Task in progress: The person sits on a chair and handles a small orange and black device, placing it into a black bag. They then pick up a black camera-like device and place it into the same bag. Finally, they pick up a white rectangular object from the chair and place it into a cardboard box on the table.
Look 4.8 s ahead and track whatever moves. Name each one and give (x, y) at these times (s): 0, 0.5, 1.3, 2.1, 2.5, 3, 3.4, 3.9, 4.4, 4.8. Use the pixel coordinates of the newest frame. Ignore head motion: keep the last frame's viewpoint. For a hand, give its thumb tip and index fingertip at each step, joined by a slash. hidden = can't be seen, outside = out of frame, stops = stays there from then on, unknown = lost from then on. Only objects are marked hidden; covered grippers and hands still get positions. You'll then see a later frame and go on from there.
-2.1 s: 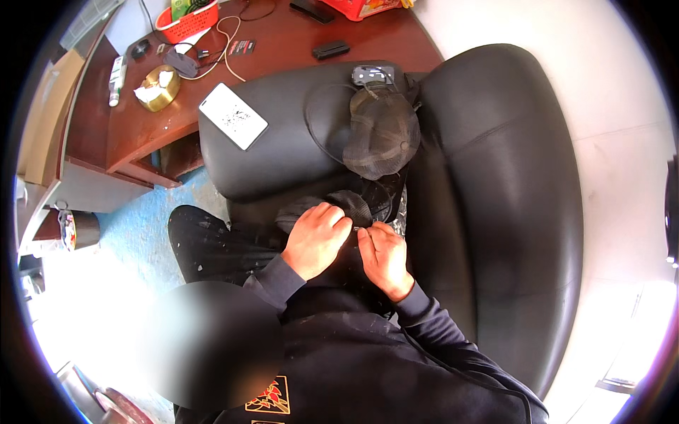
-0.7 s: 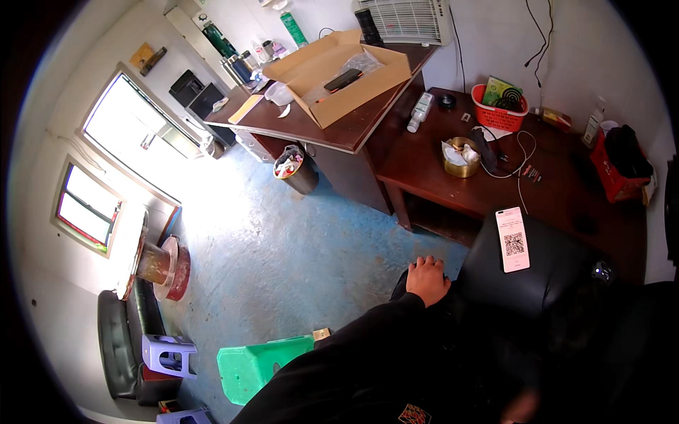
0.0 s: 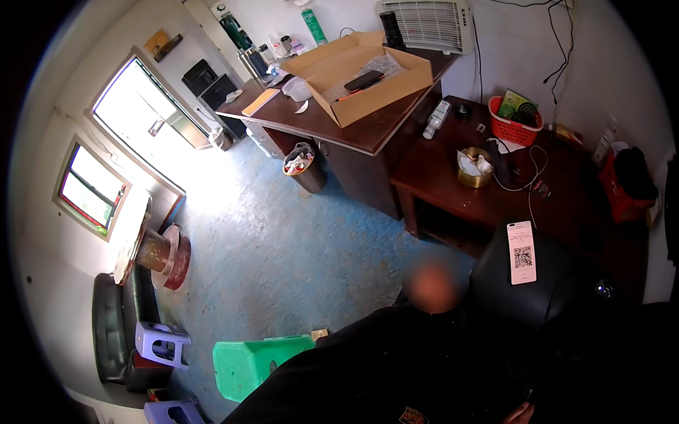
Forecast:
black and orange memory card case: (363, 81) (363, 81) (363, 81) (363, 81) (363, 81) (367, 79) (366, 72) (461, 131) (539, 359) (533, 384)
left hand: (451, 286)/(444, 274) (456, 289)/(449, 276) (455, 289)/(447, 277) (447, 284)/(439, 275) (433, 250)/(432, 242) (363, 86)/(356, 76) (360, 77)/(356, 75) (448, 140)/(444, 145) (534, 351)/(531, 348) (523, 382)/(507, 381)
right hand: (521, 403)/(521, 405) (527, 403)/(521, 407) (528, 407)/(522, 409) (526, 404)/(525, 402) (528, 396)/(523, 397) (528, 396)/(521, 399) (530, 398)/(527, 397) (529, 380)/(526, 378) (544, 368)/(559, 336) (548, 394)/(555, 358)

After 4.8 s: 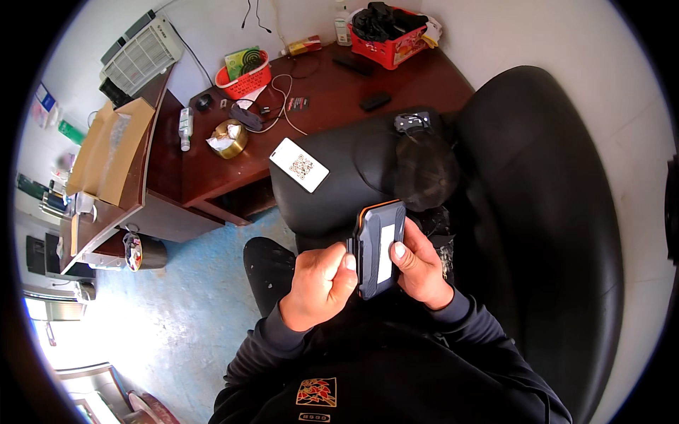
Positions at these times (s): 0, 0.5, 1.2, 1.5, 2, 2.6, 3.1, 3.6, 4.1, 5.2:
black and orange memory card case: (379, 248) (374, 257) (378, 258) (374, 267) (370, 262) (368, 256) (343, 249) (302, 234) (93, 152) (108, 164)
left hand: (354, 257)/(341, 268) (361, 265)/(345, 275) (331, 252)/(327, 259) (357, 266)/(358, 265) (363, 277)/(359, 269) (360, 269)/(359, 277) (327, 256)/(336, 250) (283, 237)/(295, 237) (92, 159)/(101, 158) (275, 244)/(272, 243)
right hand: (394, 245)/(374, 212) (370, 276)/(371, 219) (418, 272)/(378, 234) (377, 296)/(372, 227) (374, 280)/(374, 230) (366, 274)/(384, 225) (363, 277)/(352, 266) (368, 280)/(369, 271) (374, 284)/(368, 272) (408, 148)/(437, 120)

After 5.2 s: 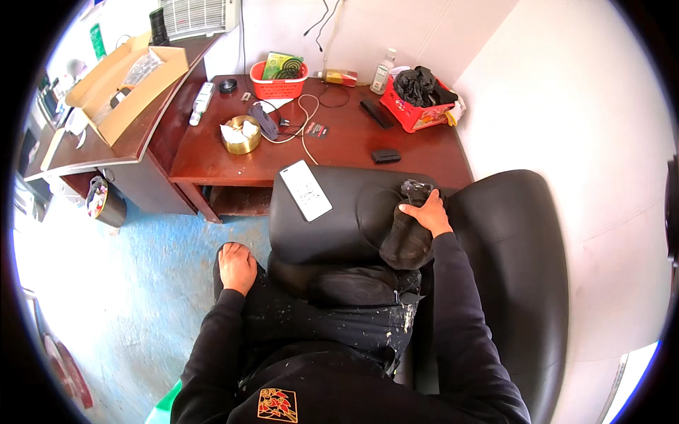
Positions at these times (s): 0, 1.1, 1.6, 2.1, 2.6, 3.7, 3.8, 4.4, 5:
dark cap with attached black camera: (410, 225) (409, 228) (439, 287) (505, 340) (489, 338) (470, 313) (466, 312) (451, 324) (467, 330)
black mesh waist bag: (354, 286) (354, 286) (354, 286) (360, 285) (358, 284) (289, 324) (290, 327) (294, 339) (280, 323)
left hand: (250, 255)/(247, 254) (252, 256)/(250, 254) (264, 261)/(261, 260) (353, 302)/(353, 264) (346, 298)/(350, 262) (264, 331)/(267, 304) (265, 336)/(268, 310) (320, 321)/(302, 313) (328, 333)/(305, 317)
right hand: (402, 208)/(434, 191) (410, 202)/(434, 188) (449, 268)/(480, 248) (523, 362)/(581, 275) (497, 354)/(559, 269) (493, 323)/(538, 242) (488, 321)/(531, 240) (465, 338)/(508, 250) (471, 350)/(508, 267)

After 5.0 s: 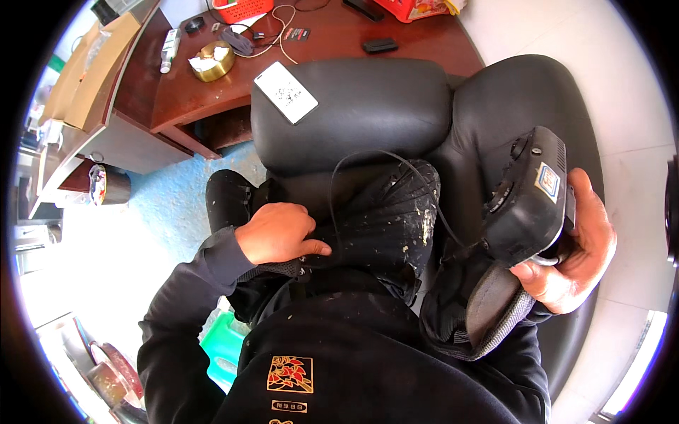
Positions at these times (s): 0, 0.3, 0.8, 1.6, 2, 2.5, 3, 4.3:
dark cap with attached black camera: (503, 248) (496, 241) (492, 236) (486, 232) (484, 232) (471, 232) (473, 229) (450, 218)
black mesh waist bag: (265, 249) (256, 244) (253, 232) (257, 225) (244, 222) (240, 231) (245, 226) (260, 222)
left hand: (328, 253)/(301, 237) (312, 276)/(316, 238) (296, 243)/(311, 219) (327, 248)/(323, 220) (301, 236)/(313, 229) (270, 241)/(276, 214) (248, 226)/(249, 217) (208, 240)/(199, 223)
right hand: (506, 280)/(552, 153) (506, 262)/(550, 150) (506, 249)/(549, 150) (498, 241)/(528, 179) (500, 245)/(534, 144) (486, 241)/(509, 156) (487, 242)/(521, 139) (462, 222)/(500, 171)

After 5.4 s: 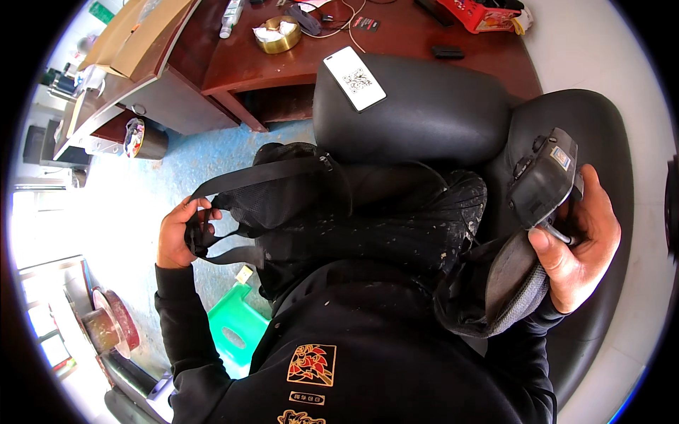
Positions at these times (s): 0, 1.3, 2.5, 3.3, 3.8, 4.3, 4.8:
dark cap with attached black camera: (517, 233) (492, 224) (405, 144) (410, 153) (407, 163) (399, 162) (412, 178)
left hand: (192, 199)/(206, 204) (248, 243)/(243, 239) (221, 251)/(222, 240) (313, 272)/(299, 264) (317, 257)/(309, 252) (317, 251)/(310, 248) (317, 251)/(310, 248)
right hand: (531, 239)/(569, 166) (504, 225)/(535, 169) (388, 101)/(419, 87) (398, 115)/(430, 101) (402, 129)/(431, 115) (394, 130)/(424, 113) (408, 164)/(433, 128)

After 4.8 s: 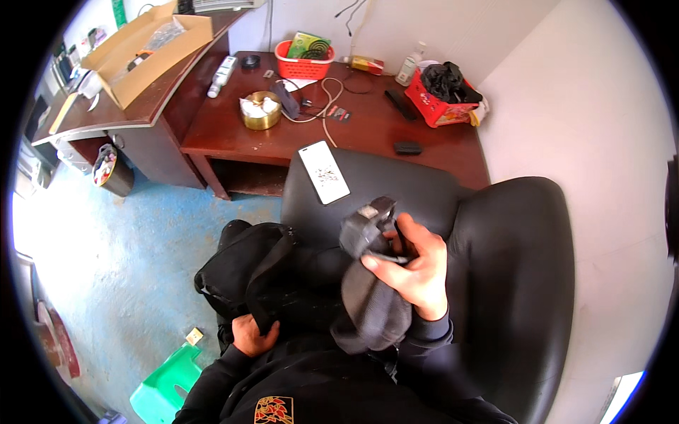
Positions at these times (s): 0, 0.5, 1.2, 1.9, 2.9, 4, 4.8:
dark cap with attached black camera: (371, 273) (419, 302) (416, 295) (376, 276) stops
right hand: (369, 263)/(390, 234) (442, 310)/(436, 246) (426, 299)/(440, 238) (374, 268)/(406, 253) (369, 271)/(400, 249) stops

